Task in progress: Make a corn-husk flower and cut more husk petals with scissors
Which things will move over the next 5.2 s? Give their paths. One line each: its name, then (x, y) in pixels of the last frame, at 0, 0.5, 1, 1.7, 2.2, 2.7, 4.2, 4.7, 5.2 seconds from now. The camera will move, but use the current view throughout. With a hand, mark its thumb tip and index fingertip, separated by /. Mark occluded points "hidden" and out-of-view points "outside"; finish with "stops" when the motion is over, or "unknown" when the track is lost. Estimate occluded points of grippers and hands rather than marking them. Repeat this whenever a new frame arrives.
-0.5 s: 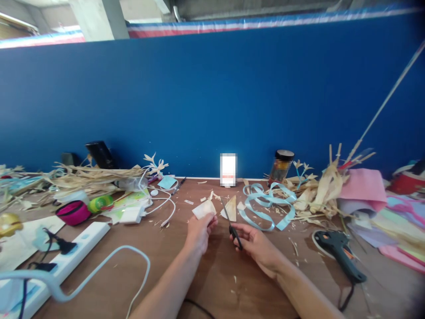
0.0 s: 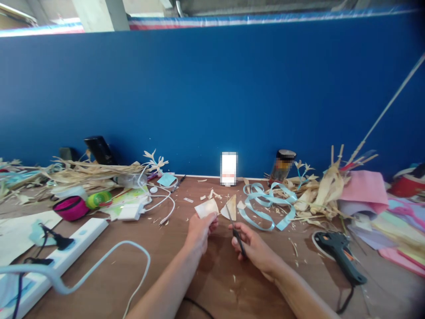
black-handled scissors: (234, 229) (231, 235) (231, 235) (230, 236) (231, 236) (231, 236) (229, 242) (234, 249) (237, 259)
pale rectangular corn-husk piece: (207, 209) (211, 212) (211, 213) (210, 213) (210, 213) (210, 213) (194, 204) (213, 212) (223, 218)
left hand: (218, 212)/(213, 211) (223, 216)/(219, 214) (224, 216)/(219, 214) (223, 216)/(219, 215) (222, 216)/(219, 215) (223, 217)/(220, 216) (208, 204)/(202, 204) (225, 215)/(221, 215) (234, 224)/(231, 226)
right hand: (231, 239)/(230, 229) (231, 241)/(227, 235) (230, 241)/(226, 236) (230, 242)/(226, 236) (230, 242)/(226, 236) (230, 241)/(226, 236) (240, 252)/(235, 237) (245, 268)/(232, 238) (241, 226)/(235, 230)

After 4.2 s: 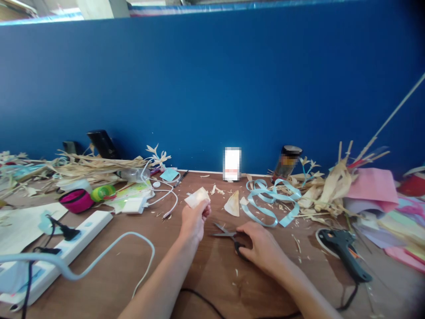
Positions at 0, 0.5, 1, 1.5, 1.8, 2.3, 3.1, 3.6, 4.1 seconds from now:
black-handled scissors: (232, 237) (237, 244) (240, 253) stops
pale rectangular corn-husk piece: (197, 198) (216, 207) (226, 213) (230, 218) (232, 218) (233, 223) (240, 219) (239, 225) (242, 225)
left hand: (211, 199)/(205, 199) (228, 211)/(224, 210) (237, 219)/(234, 221) (243, 226)/(238, 224) (243, 226)/(239, 224) (248, 229)/(244, 227) (233, 216)/(235, 228) (234, 217)/(236, 227) (236, 218)/(239, 229)
right hand: (243, 247)/(238, 233) (248, 262)/(235, 233) (244, 221)/(238, 225) (248, 223)/(246, 228) (262, 212)/(261, 217) (244, 222)/(244, 223) (245, 220)/(242, 220) (245, 221)/(242, 232) (251, 219)/(245, 227)

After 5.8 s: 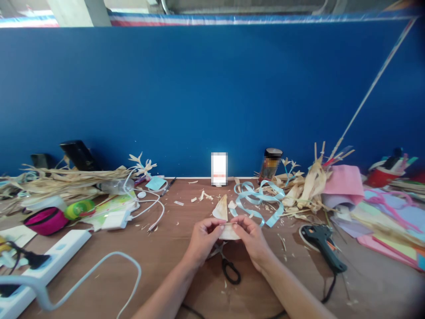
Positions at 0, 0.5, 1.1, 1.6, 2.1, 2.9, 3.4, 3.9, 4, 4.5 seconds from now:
left hand: (224, 226)/(226, 223) (223, 227)/(224, 227) (225, 227)/(224, 229) (226, 228)/(225, 226) (226, 226)/(227, 230) (219, 218)/(227, 224) (226, 225)/(227, 229) stops

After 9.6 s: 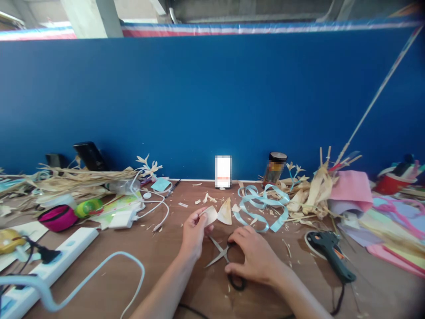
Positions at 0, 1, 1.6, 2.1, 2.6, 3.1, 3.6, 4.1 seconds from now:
black-handled scissors: (225, 254) (227, 238) (234, 228) (229, 240) stops
pale rectangular corn-husk piece: (209, 215) (194, 208) (201, 212) (204, 214) stops
left hand: (208, 214)/(207, 208) (197, 208)/(193, 205) (201, 209)/(199, 209) (206, 213)/(204, 212) (206, 213)/(204, 214) (208, 214)/(209, 213) (215, 217)/(212, 214) (214, 217)/(209, 215)
right hand: (229, 271)/(230, 245) (241, 240)/(230, 233) (232, 238)/(228, 224) (232, 241)/(224, 241) (236, 242)/(225, 247) (237, 239)/(226, 244) stops

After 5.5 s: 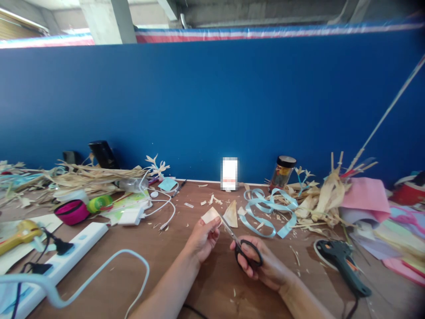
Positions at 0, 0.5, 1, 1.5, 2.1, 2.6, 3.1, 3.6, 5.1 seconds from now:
black-handled scissors: (238, 241) (237, 242) (230, 243) (229, 252) stops
pale rectangular corn-husk piece: (211, 217) (210, 217) (191, 210) (205, 210) (222, 222) (229, 225) (222, 224) (217, 218) (230, 228)
left hand: (219, 219)/(214, 216) (219, 219)/(214, 216) (200, 208)/(196, 206) (211, 211)/(210, 207) (231, 227)/(231, 226) (236, 233)/(235, 230) (228, 226)/(227, 226) (223, 222)/(226, 226) (236, 233)/(235, 229)
right hand: (242, 242)/(232, 248) (243, 244)/(232, 249) (236, 261)/(231, 241) (242, 267)/(236, 251) (235, 246)/(239, 237) (240, 238)/(238, 242) (249, 229)/(248, 237) (251, 226)/(247, 232) (239, 240)/(236, 241)

